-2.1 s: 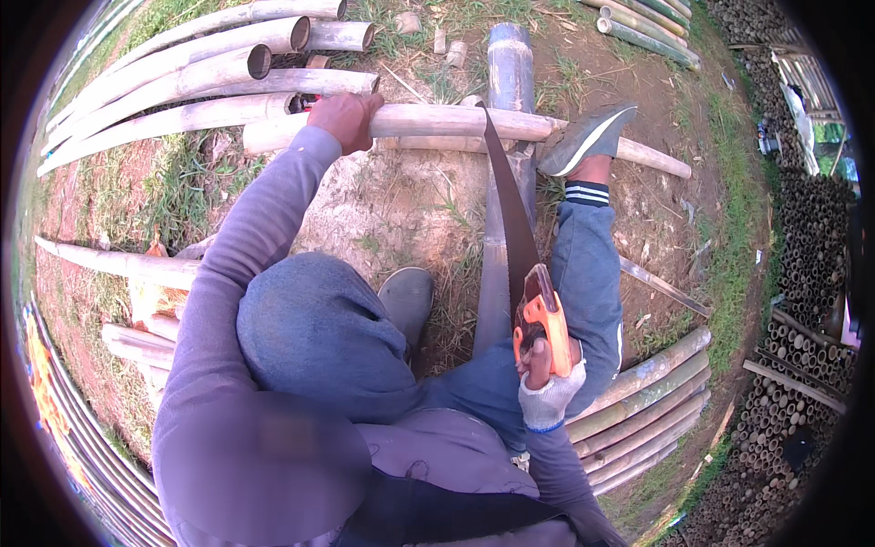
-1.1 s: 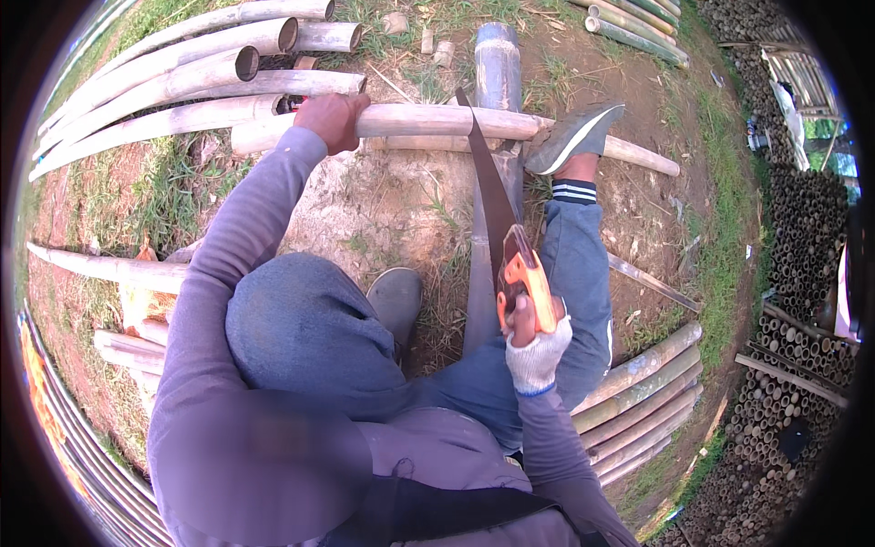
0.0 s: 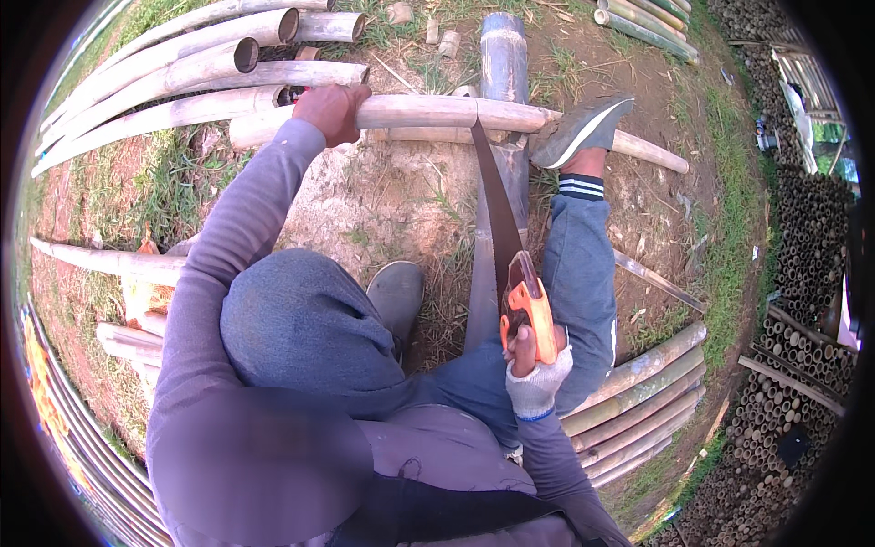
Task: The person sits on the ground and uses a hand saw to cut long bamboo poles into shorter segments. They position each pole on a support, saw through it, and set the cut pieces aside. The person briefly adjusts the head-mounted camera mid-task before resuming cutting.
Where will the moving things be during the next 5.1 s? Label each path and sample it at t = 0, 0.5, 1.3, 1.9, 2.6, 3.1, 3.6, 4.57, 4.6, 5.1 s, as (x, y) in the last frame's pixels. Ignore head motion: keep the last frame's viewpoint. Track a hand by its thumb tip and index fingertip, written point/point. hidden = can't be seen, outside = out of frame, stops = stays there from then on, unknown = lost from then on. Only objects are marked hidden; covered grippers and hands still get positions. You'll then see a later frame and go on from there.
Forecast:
hand saw with orange handle: (509, 243) (498, 219) (494, 124) (503, 176) (451, 183) (467, 105) (465, 116) (453, 188) stops
short pale bamboo segment: (355, 114) (353, 114) (374, 119) (367, 124) (251, 137) (137, 365) (175, 384) hidden hidden hidden
tan bamboo length: (585, 131) (585, 131) (585, 131) (585, 131) (585, 131) (585, 131) (585, 131) (585, 131) (585, 131) (613, 138)
left hand: (349, 123)/(357, 103) (346, 131)/(353, 106) (366, 135)/(372, 111) (362, 147)/(364, 122) (322, 125)/(294, 101) (168, 280)/(157, 289) (180, 354)/(164, 372) (431, 148)/(438, 108) (442, 144)/(451, 102) (540, 130)/(523, 100)
right hand: (527, 325)/(525, 331) (511, 305)/(517, 306) (499, 167)/(513, 178) (511, 254)/(523, 257) (430, 269)/(449, 236) (476, 262)/(471, 250) (473, 279)/(478, 270) (426, 304)/(440, 279) (425, 300)/(440, 276) (482, 249)/(500, 231)

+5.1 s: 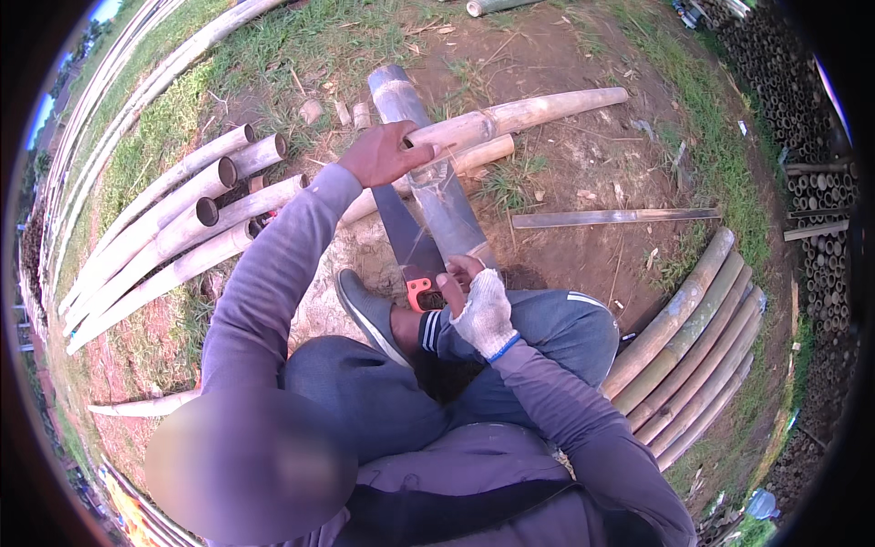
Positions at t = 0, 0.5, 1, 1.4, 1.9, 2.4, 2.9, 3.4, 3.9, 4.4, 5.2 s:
tan bamboo length: (514, 118) (536, 148) (521, 147) (575, 187) (728, 342) (695, 424) (705, 370) stops
left hand: (432, 159)/(413, 141) (457, 208)/(429, 189) (416, 196)/(397, 188) (511, 252)/(487, 259) (408, 273)/(421, 232) (397, 262)/(402, 218) (407, 335)/(414, 274) (369, 359)/(350, 312) (371, 348)/(352, 318) (382, 341)/(355, 316) (272, 269)/(251, 252)
right hand: (440, 281)/(452, 258) (470, 219)/(447, 229) (568, 208)/(559, 215) (559, 178)/(517, 178) (665, 400)/(674, 403) (638, 471)/(650, 476) (651, 306)/(660, 287) (495, 283)/(491, 260) (505, 267)/(503, 245) (507, 262)/(506, 243) (502, 298)/(498, 274)

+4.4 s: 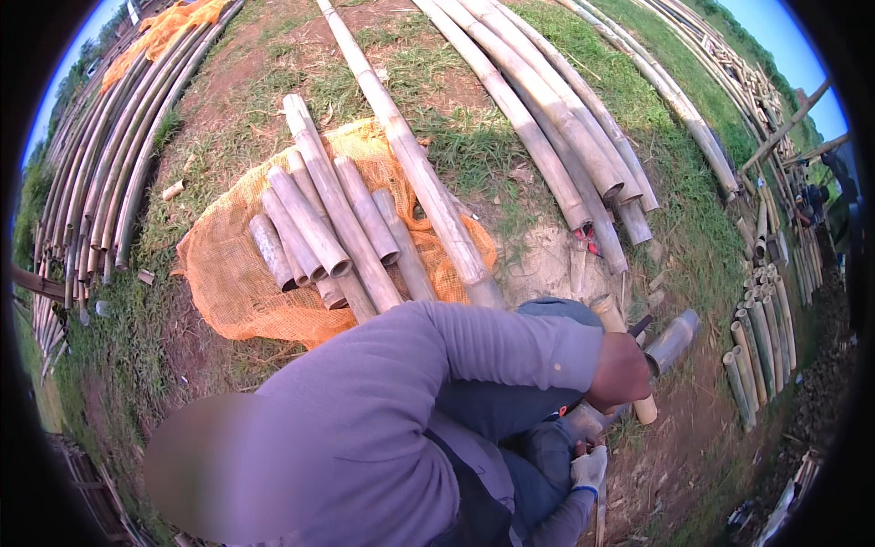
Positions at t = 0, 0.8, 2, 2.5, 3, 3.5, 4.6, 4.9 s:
long thick bamboo pole: (506, 103) (506, 103) (555, 159) (647, 277) (625, 282) (609, 232) stops
left hand: (602, 407)/(620, 387) (553, 245)/(563, 220) (590, 371)/(619, 356) (578, 289)/(631, 262) (588, 288)/(624, 272) (578, 516)/(607, 520) outside outside
right hand: (578, 444)/(589, 439) (562, 451)/(575, 442) (617, 410)/(626, 393) (682, 427)/(673, 419) (632, 457)/(632, 463) (589, 462)/(594, 459) (583, 465)/(589, 461) (582, 460)/(588, 459)

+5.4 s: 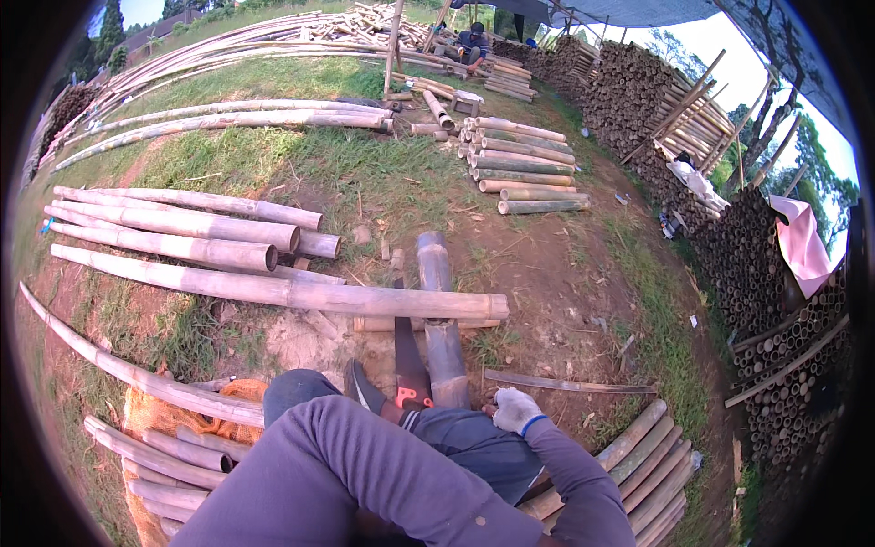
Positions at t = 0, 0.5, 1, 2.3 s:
left hand: outside outside/(379, 529) (301, 541)/(305, 522) (351, 401)/(349, 368)
right hand: (485, 410)/(493, 403) (481, 411)/(486, 402) outside (438, 439)/(444, 423)

